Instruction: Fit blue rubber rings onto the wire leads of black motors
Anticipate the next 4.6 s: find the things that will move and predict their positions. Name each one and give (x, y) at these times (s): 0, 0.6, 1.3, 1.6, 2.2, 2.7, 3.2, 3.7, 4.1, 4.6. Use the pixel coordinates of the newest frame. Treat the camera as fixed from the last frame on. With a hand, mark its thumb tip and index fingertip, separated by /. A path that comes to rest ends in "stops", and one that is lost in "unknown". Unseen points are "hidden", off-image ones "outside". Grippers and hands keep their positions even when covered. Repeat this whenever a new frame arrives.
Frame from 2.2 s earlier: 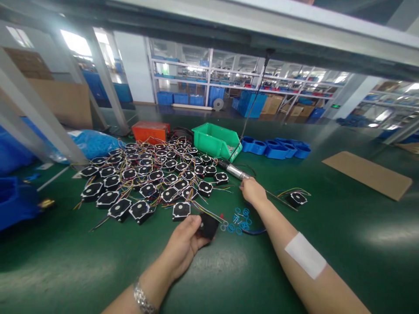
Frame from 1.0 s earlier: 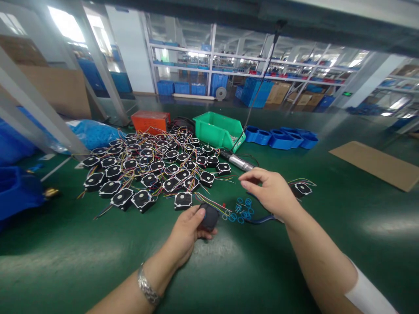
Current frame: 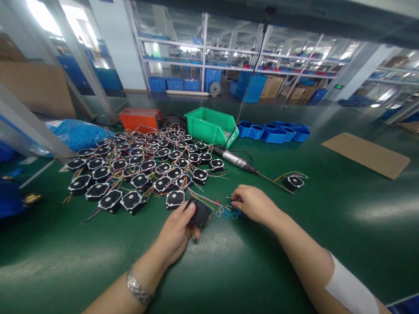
black motor with colored wire leads: (199, 213) (201, 213) (200, 210) (201, 211) (198, 209) (206, 217) (201, 214) (202, 212) (212, 224) (216, 233)
left hand: (197, 204)/(203, 207) (194, 207)/(202, 203) (207, 223)/(200, 202) (208, 224)/(201, 203) (207, 216)/(197, 201) (211, 232)/(205, 205) (205, 228)/(201, 203) (201, 211)/(201, 197) (212, 224)/(208, 209) (218, 230)/(208, 216)
right hand: (234, 201)/(235, 199) (238, 209)/(236, 209) (218, 214)/(213, 213) (218, 217)/(217, 211) (213, 213)/(212, 211) (219, 200)/(218, 200) (216, 209)/(209, 208) (237, 198)/(239, 197) (228, 198)/(228, 197) (216, 213)/(215, 207)

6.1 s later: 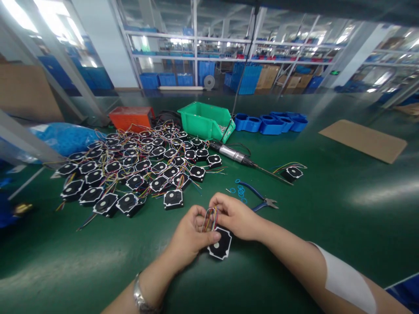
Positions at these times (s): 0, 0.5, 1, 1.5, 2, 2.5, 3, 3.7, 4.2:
black motor with colored wire leads: (219, 243) (215, 244) (153, 241) (148, 213) stops
black motor with colored wire leads: (293, 174) (293, 174) (294, 172) (253, 170) (202, 218) (205, 215) (205, 222) (197, 216) (202, 217)
left hand: (223, 235)/(207, 218) (219, 228)/(205, 218) (165, 224)/(156, 224) (193, 211)/(189, 204) (206, 220)/(205, 212) (198, 204)/(209, 210) (202, 208)/(210, 211) (201, 209)/(204, 208) (199, 212)/(203, 209)
right hand: (211, 218)/(210, 212) (210, 215)/(211, 208) (283, 169)/(293, 164) (254, 166)/(253, 158) (218, 197)/(215, 197) (222, 191)/(223, 193) (206, 208)/(206, 208) (229, 184)/(230, 184) (235, 176)/(234, 174)

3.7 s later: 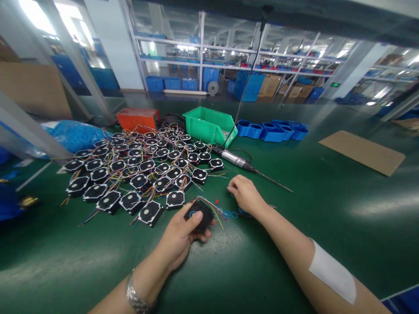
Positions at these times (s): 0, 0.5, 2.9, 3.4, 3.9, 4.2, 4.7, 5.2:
black motor with colored wire leads: (200, 216) (205, 217) (196, 205) (192, 204) (196, 208) (197, 210) stops
left hand: (204, 210)/(205, 209) (202, 212)/(205, 211) (205, 224)/(205, 209) (202, 214)/(200, 197) (205, 218)/(202, 198) (207, 221)/(203, 198) (208, 219)/(203, 199) (204, 215)/(199, 203)
right hand: (230, 188)/(231, 188) (236, 180)/(235, 179) unknown

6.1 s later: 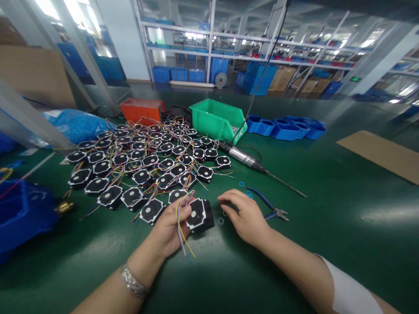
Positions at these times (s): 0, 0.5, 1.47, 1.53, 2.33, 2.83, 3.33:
black motor with colored wire leads: (199, 215) (190, 216) (198, 210) (198, 210) (204, 221) (206, 216) (207, 231)
left hand: (195, 209)/(195, 199) (186, 202)/(190, 196) (193, 201)/(194, 206) (193, 201)/(194, 206) (200, 212)/(195, 213) (200, 213)/(196, 214) (206, 225)/(205, 215)
right hand: (222, 206)/(216, 203) (203, 209)/(200, 200) (214, 215)/(212, 216) (213, 217)/(211, 217) (237, 125)/(241, 125) (232, 127)/(236, 128) (246, 144)/(249, 141)

